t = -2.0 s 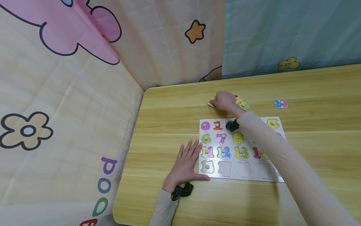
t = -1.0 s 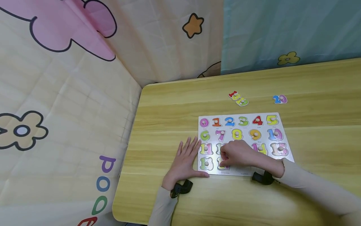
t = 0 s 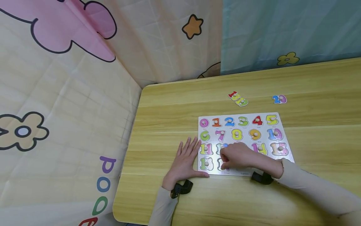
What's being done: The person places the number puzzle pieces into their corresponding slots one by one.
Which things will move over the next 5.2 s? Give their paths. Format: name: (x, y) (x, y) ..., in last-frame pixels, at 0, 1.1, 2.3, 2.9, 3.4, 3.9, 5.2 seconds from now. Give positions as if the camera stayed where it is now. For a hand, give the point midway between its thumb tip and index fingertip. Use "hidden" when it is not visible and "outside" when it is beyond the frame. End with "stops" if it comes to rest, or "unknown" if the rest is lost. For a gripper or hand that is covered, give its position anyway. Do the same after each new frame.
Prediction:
red and yellow number 18 puzzle piece: (235, 96) (234, 96) (236, 139) (242, 163) stops
right hand: (223, 166) (235, 96) (237, 141) (244, 165) (243, 166) (241, 162) (245, 105)

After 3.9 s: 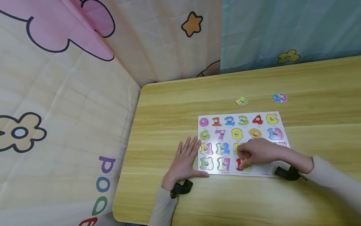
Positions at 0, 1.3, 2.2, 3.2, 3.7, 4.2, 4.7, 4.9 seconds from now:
yellow and green number 19 puzzle piece: (242, 101) (244, 103) (264, 165) stops
right hand: (241, 162) (246, 104) (266, 168) (261, 166) (278, 98) (279, 98) (282, 98) (282, 99)

